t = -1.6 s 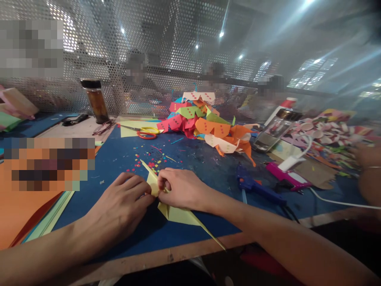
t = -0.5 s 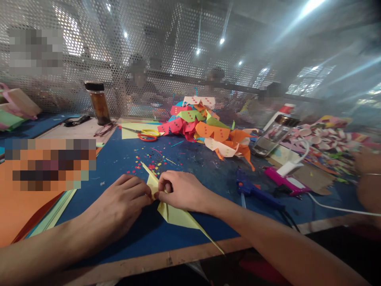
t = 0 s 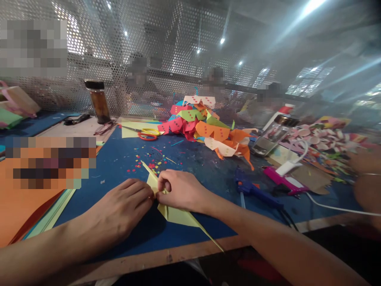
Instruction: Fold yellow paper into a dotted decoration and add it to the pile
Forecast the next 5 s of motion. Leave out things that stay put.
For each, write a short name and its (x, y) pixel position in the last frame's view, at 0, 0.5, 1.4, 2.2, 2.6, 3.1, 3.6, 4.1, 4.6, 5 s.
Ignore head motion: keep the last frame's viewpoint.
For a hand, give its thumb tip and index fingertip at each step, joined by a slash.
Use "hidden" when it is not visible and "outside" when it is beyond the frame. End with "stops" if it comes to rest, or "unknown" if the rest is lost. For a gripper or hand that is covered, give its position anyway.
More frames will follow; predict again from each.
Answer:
folded yellow paper: (167, 207) (167, 207) (167, 209) (167, 207) (167, 204) (167, 200) (163, 182) (152, 187) stops
left hand: (148, 205)/(155, 209) (145, 196)/(152, 206) (144, 194)/(155, 202) (146, 203)/(155, 207) (147, 203)/(156, 207) (144, 200)/(154, 209) (141, 167)/(140, 167) (152, 178)/(155, 184) (151, 174)/(153, 184) (152, 173)/(152, 185)
right hand: (158, 195)/(161, 190) (157, 195)/(161, 190) (157, 196)/(161, 190) (164, 193)/(162, 190) (167, 187)/(161, 186) (169, 189)/(172, 190) (167, 175)/(170, 176) (155, 188)/(159, 181) (156, 183)/(162, 188) (155, 182)/(161, 188)

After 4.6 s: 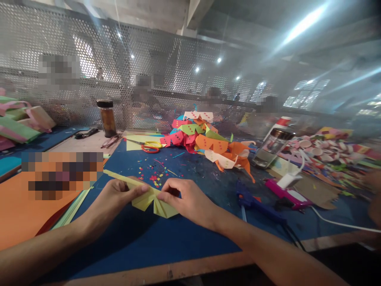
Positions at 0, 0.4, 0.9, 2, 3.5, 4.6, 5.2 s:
folded yellow paper: (153, 198) (153, 196) (150, 192) (157, 188) (141, 180) (139, 173) (142, 174)
left hand: (153, 186)/(154, 196) (154, 185)/(153, 197) (150, 180)/(151, 187) (159, 184)/(163, 185) (151, 179)/(148, 182) (156, 191)/(151, 188) (157, 194)/(155, 188)
right hand: (157, 195)/(163, 200) (157, 194)/(162, 200) (161, 190)/(164, 198) (164, 183)/(163, 177) (163, 197)/(154, 194) (156, 200)/(158, 200) (155, 196)/(160, 198)

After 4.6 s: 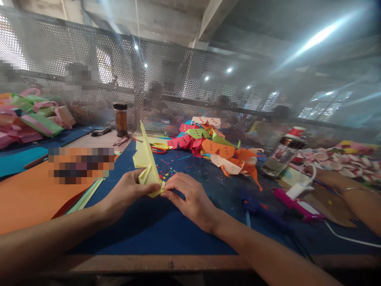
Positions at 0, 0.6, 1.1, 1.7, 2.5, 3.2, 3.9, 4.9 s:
folded yellow paper: (148, 168) (151, 169) (151, 169) (150, 170) (154, 171) (160, 176) (163, 174) (163, 174)
left hand: (163, 185)/(158, 183) (163, 188)/(161, 184) (164, 186)/(162, 184) (165, 188)/(162, 187) (165, 192)/(160, 192) (169, 199)/(164, 200) (168, 201)/(162, 207) (167, 204)/(159, 210)
right hand: (162, 193)/(164, 194) (161, 190)/(165, 193) (162, 191)/(165, 193) (162, 193)/(165, 192) (159, 196)/(163, 189) (161, 189)/(169, 189) (165, 183)/(170, 188) (165, 183)/(170, 187)

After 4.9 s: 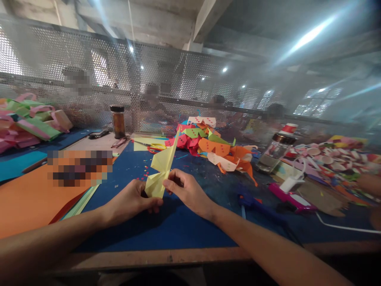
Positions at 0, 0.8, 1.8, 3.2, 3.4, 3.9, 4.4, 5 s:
folded yellow paper: (160, 172) (162, 175) (159, 178) (156, 191) (157, 193) (154, 203) stops
left hand: (165, 201)/(158, 207) (166, 206)/(158, 210) (166, 200)/(155, 204) (167, 194)/(164, 192) (171, 180)/(167, 178) (172, 179)/(162, 186) stops
right hand: (163, 181)/(167, 185) (165, 177)/(169, 185) (159, 184)/(166, 188) (162, 182)/(167, 186) (160, 184)/(166, 187) (166, 178)/(169, 178) (168, 175)/(168, 176) (168, 175)/(169, 177)

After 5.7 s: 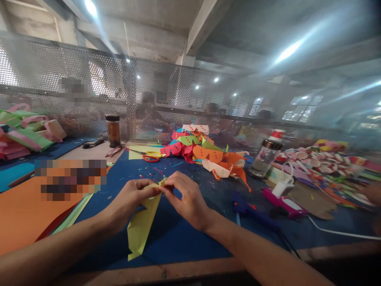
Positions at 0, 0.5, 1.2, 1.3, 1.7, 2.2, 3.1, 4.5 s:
folded yellow paper: (145, 215) (146, 216) (150, 215) (151, 215) (151, 214) (148, 213) (151, 215) (155, 211)
left hand: (164, 189)/(157, 197) (158, 186)/(157, 190) (161, 184)/(159, 191) (161, 185)/(160, 190) (162, 183)/(161, 190) (160, 180)/(155, 186) (162, 182)/(155, 189) (159, 181)/(150, 191)
right hand: (162, 189)/(162, 191) (165, 188)/(154, 186) (159, 191)/(161, 183) (158, 190)/(162, 185) (157, 192)/(160, 197) (154, 201)/(157, 205) (153, 202)/(162, 210) (153, 195)/(161, 207)

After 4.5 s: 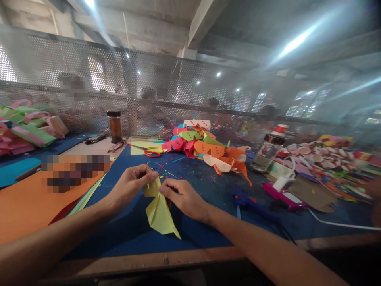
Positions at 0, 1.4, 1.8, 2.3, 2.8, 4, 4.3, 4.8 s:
folded yellow paper: (158, 203) (159, 201) (160, 202) (160, 198) (160, 195) (157, 198) (158, 195) (160, 193)

